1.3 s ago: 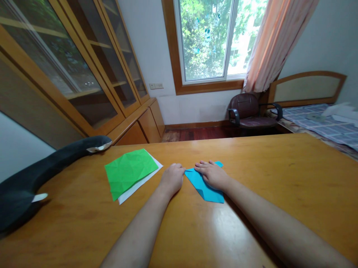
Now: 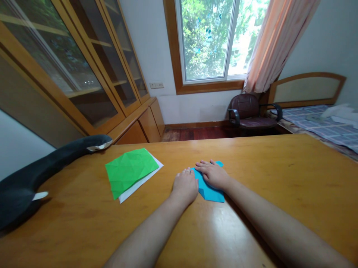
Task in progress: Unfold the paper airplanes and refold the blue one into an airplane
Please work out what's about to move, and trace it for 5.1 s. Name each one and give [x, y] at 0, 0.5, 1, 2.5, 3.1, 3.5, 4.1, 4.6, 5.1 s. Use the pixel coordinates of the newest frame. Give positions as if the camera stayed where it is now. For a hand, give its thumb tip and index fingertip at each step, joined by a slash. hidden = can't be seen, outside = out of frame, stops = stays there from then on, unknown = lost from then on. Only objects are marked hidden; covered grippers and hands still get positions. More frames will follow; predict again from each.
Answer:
left hand: [197, 179]/[193, 171] [198, 178]/[198, 173] [202, 172]/[201, 172] [207, 175]/[207, 171] stops
right hand: [203, 174]/[194, 168] [211, 171]/[203, 170] [209, 173]/[203, 170] [213, 170]/[205, 168] [206, 175]/[201, 165] [211, 172]/[209, 161] [214, 170]/[209, 173] [214, 173]/[208, 173] [212, 173]/[207, 173]

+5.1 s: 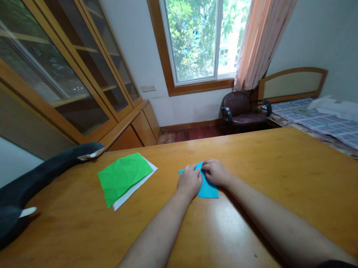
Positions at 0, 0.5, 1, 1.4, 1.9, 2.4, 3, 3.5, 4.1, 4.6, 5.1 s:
blue folded paper: [204, 179] [204, 179] [204, 179] [203, 179] [200, 178] [202, 178] [193, 167] [193, 167] [195, 167] [197, 168] [198, 166]
left hand: [200, 174]/[201, 170] [200, 174]/[200, 171] [199, 174]/[198, 169] [199, 174]/[197, 171] [186, 175]/[184, 176] [194, 181]/[197, 173] [191, 175]/[190, 171] [192, 175]/[193, 170] [196, 179]/[193, 178] [196, 183]/[195, 180] [195, 180]/[195, 179]
right hand: [206, 172]/[201, 172] [202, 171]/[196, 167] [202, 172]/[197, 164] [203, 172]/[201, 161] [203, 171]/[200, 161] [203, 170]/[197, 165] [199, 182]/[199, 186] [199, 182]/[198, 184] [200, 177]/[199, 179] [210, 178]/[203, 179] [214, 172]/[211, 174]

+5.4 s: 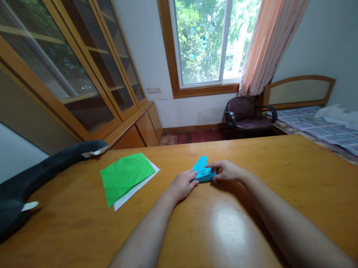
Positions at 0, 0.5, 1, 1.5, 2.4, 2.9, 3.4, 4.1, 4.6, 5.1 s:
left hand: [198, 182]/[200, 179] [201, 183]/[202, 181] [201, 182]/[203, 180] [202, 180]/[201, 182] [200, 179]/[200, 178] [201, 179]/[200, 181] [201, 181]/[202, 184] [200, 182]/[201, 173] stops
right hand: [214, 180]/[205, 170] [208, 175]/[210, 180] [204, 177]/[205, 180] [200, 175]/[202, 176] [200, 174]/[203, 176] [201, 173]/[204, 173] [202, 171]/[204, 172] [216, 177]/[212, 166] [216, 180]/[216, 179] [218, 180]/[219, 178]

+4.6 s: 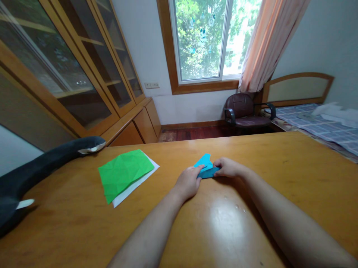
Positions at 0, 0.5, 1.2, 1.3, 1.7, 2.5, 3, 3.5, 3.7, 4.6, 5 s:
blue folded paper: [205, 167] [206, 169] [204, 169] [203, 169] [202, 169] [201, 169] [202, 169] [201, 170] [201, 170] [198, 171] [200, 175]
left hand: [200, 179]/[204, 166] [200, 180]/[203, 168] [201, 180]/[203, 170] [201, 180]/[203, 170] [199, 175]/[202, 169] [199, 180]/[201, 180] [199, 180]/[200, 181] [199, 180]/[199, 181] [198, 180]/[199, 181] [204, 182]/[201, 185] [202, 179]/[202, 170]
right hand: [215, 176]/[216, 175] [218, 176]/[218, 174] [207, 173]/[206, 174] [207, 173]/[206, 174] [202, 170]/[203, 172] [202, 170]/[204, 171] [203, 169]/[204, 171] [203, 168]/[204, 171] [203, 168]/[205, 172] [204, 170]/[205, 173] [202, 171]/[198, 168]

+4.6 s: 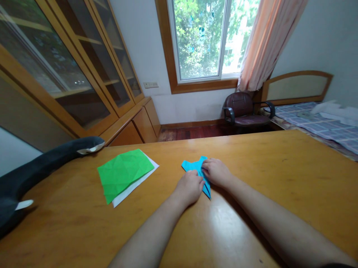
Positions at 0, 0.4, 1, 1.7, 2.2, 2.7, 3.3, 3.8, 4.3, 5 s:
blue folded paper: [197, 170] [200, 174] [201, 176] [200, 175] [200, 175] [200, 175] [200, 174] [200, 174] [201, 175] [201, 179]
left hand: [204, 181]/[201, 184] [201, 178]/[202, 170] [200, 177]/[200, 166] [201, 176]/[198, 164] [197, 174]/[198, 165] [198, 174]/[198, 164] [208, 183]/[199, 164] [210, 189]/[199, 164] [212, 192]/[202, 164] [200, 184]/[200, 172]
right hand: [203, 169]/[204, 172] [201, 170]/[198, 168] [201, 170]/[196, 163] [202, 171]/[196, 162] [204, 172]/[197, 162] [203, 172]/[197, 162] [204, 173]/[197, 162] [203, 173]/[197, 162] [204, 173]/[197, 162] [210, 173]/[201, 169]

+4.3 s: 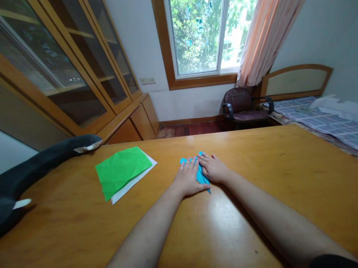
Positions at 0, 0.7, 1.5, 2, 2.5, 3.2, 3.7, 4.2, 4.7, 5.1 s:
blue folded paper: [199, 171] [199, 175] [199, 160] [199, 160] [202, 164] stops
left hand: [210, 188]/[200, 160] [198, 180]/[198, 168] [188, 172]/[189, 175] [187, 171]/[187, 173] [190, 172]/[187, 175] [192, 171]/[187, 173] [192, 171]/[186, 174] [190, 171]/[185, 174] [186, 169]/[186, 172] [190, 169]/[190, 169]
right hand: [202, 169]/[196, 159] [208, 169]/[199, 165] [206, 169]/[208, 172] [206, 168]/[207, 172] [210, 164]/[207, 166] [204, 164]/[208, 165] stops

